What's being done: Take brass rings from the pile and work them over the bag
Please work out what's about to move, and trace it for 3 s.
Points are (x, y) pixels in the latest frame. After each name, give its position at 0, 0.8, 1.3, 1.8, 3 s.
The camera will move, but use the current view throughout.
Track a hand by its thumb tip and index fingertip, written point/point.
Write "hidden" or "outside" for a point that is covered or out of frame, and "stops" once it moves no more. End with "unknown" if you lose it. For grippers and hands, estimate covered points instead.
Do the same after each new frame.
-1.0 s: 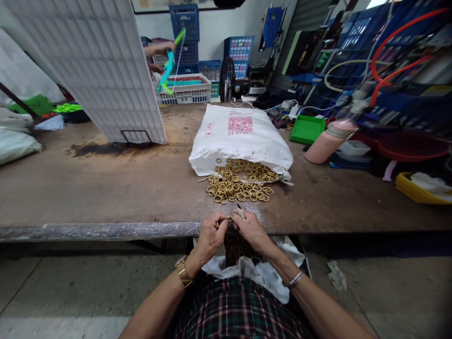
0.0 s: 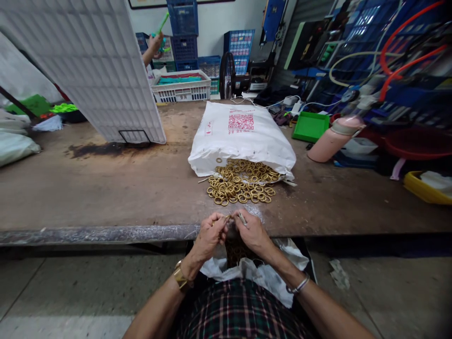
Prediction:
small knife with white-wrapped handle: (242, 218) (229, 219) hidden hidden (249, 235)
small bunch of brass rings: (225, 220) (217, 231) hidden hidden (242, 249)
left hand: (227, 217)/(225, 224) (229, 232)/(225, 241) unknown
right hand: (235, 216)/(234, 223) (234, 226)/(231, 226) unknown

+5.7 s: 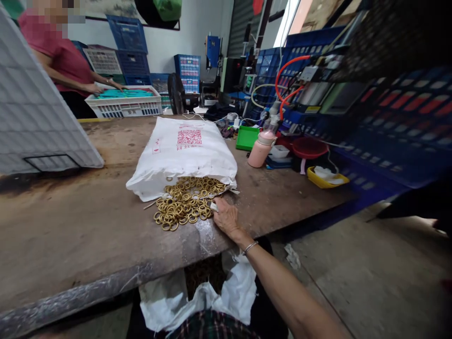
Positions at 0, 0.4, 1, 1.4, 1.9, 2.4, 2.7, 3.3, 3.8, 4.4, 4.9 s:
small knife with white-wrapped handle: (213, 206) (213, 206) (215, 206) (215, 205) (215, 205) (215, 206) (214, 204) (205, 231) (195, 239) (185, 240) (185, 233)
pile of loose brass rings: (184, 210) (184, 210) (184, 210) (189, 211) (188, 217) (185, 220) (185, 220) stops
right hand: (217, 210)/(214, 202) (216, 209)/(215, 205) (215, 208)/(213, 204) (215, 208)/(214, 201) (215, 207)/(214, 201) (214, 207)/(214, 202) (214, 206)/(213, 201) (203, 234)/(199, 228) (196, 240)/(188, 235) (178, 242)/(173, 234) (176, 233)/(175, 238)

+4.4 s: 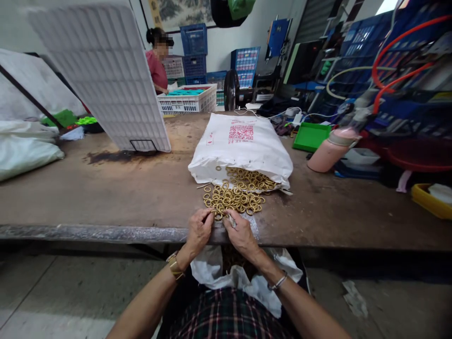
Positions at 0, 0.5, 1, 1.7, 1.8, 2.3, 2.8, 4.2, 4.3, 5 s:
small knife with white-wrapped handle: (231, 220) (232, 215) (231, 212) (232, 215) (232, 214) (235, 216) (227, 223) (217, 215) (217, 216) (221, 220)
small bunch of brass rings: (218, 217) (223, 217) (223, 215) (222, 216) (222, 217) (223, 220) (220, 223) (204, 218) (204, 218) (208, 223)
left hand: (213, 214)/(217, 211) (223, 213)/(221, 214) (222, 213)/(221, 217) (221, 215)/(221, 222) (222, 217)/(222, 222) (220, 218)/(220, 224) (221, 219)/(219, 225) (201, 214)/(204, 221) (202, 214)/(205, 222) (206, 221)/(205, 222)
right hand: (225, 220)/(221, 212) (225, 212)/(222, 217) (226, 211)/(226, 218) (224, 213)/(225, 221) (224, 213)/(226, 222) (227, 215)/(226, 221) (230, 228)/(224, 226) (207, 214)/(209, 224) (206, 216)/(208, 225) (211, 221)/(211, 226)

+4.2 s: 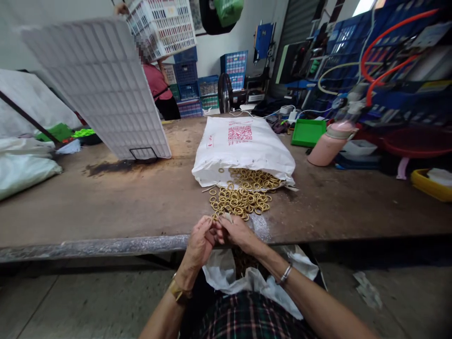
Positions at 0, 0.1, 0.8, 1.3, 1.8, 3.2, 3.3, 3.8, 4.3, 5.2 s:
small knife with white-wrapped handle: (227, 218) (228, 218) (232, 222) (233, 222) (235, 222) (224, 235) (224, 231) (210, 220) (215, 216) (228, 224)
small bunch of brass rings: (215, 221) (215, 222) (219, 226) (222, 231) (224, 234) (220, 242) (221, 245) (198, 247) (198, 246) (217, 236)
left hand: (213, 218)/(216, 224) (213, 217)/(217, 226) (217, 224)/(216, 226) (222, 228)/(222, 233) (223, 231)/(223, 235) (222, 239)/(221, 246) (220, 242)/(220, 250) (196, 237)/(199, 239) (201, 230)/(202, 233) (219, 230)/(220, 239)
right hand: (218, 217)/(220, 227) (217, 219)/(219, 228) (222, 224)/(223, 229) (224, 223)/(228, 231) (226, 227)/(226, 233) (227, 238)/(224, 242) (226, 237)/(224, 238) (216, 221)/(215, 219) (219, 219)/(217, 214) (220, 224)/(225, 231)

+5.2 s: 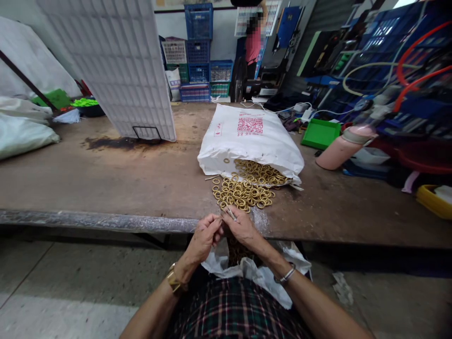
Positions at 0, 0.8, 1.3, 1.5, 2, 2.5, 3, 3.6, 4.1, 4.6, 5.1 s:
small knife with white-wrapped handle: (231, 214) (225, 221) (224, 202) (218, 194) (215, 193) (232, 184) (239, 195) (244, 196) (235, 208) stops
small bunch of brass rings: (219, 223) (219, 225) (212, 236) (205, 237) (202, 234) (212, 211) (224, 201) (235, 208) (231, 208) stops
left hand: (221, 218)/(221, 226) (220, 219)/(218, 228) (216, 222)/(221, 232) (209, 220)/(211, 224) (206, 217)/(207, 223) (216, 197)/(215, 198) (225, 197)/(227, 200) (236, 201)/(233, 208) (235, 202)/(231, 207) (233, 202)/(231, 206) (235, 206)/(231, 212)
right hand: (223, 213)/(227, 220) (230, 228)/(223, 224) (230, 206)/(225, 203) (221, 199)/(220, 193) (218, 196)/(218, 192) (225, 186)/(225, 189) (229, 197)/(229, 200) (236, 195)/(238, 204) (241, 213)/(234, 211) (240, 211)/(235, 210) (243, 208)/(238, 206)

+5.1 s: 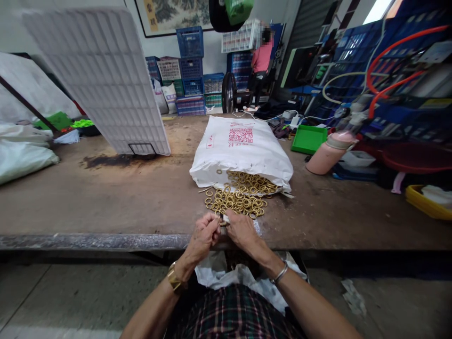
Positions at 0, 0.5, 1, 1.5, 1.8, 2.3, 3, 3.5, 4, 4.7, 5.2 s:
small knife with white-wrapped handle: (225, 218) (229, 212) (227, 214) (229, 199) (231, 182) (231, 184) (229, 201) (227, 204) (224, 211) (222, 211) (226, 206)
small bunch of brass rings: (220, 224) (213, 236) (213, 231) (206, 234) (202, 232) (203, 228) (215, 211) (218, 215) (218, 216) (216, 216) (211, 221)
left hand: (223, 220)/(221, 227) (218, 221)/(218, 227) (216, 222)/(217, 226) (209, 218)/(210, 225) (205, 218)/(206, 221) (207, 214)/(206, 219) (217, 200)/(217, 205) (219, 207)/(218, 213) (216, 208)/(215, 212) (217, 209)/(215, 217) (213, 209)/(213, 215)
right hand: (235, 220)/(230, 218) (220, 212)/(222, 224) (217, 215)/(221, 223) (226, 200)/(227, 207) (232, 185)/(231, 185) (229, 186)/(230, 189) (222, 200)/(222, 205) (219, 204)/(223, 211) (226, 213)/(223, 215) (228, 214)/(225, 213) (217, 204)/(218, 215)

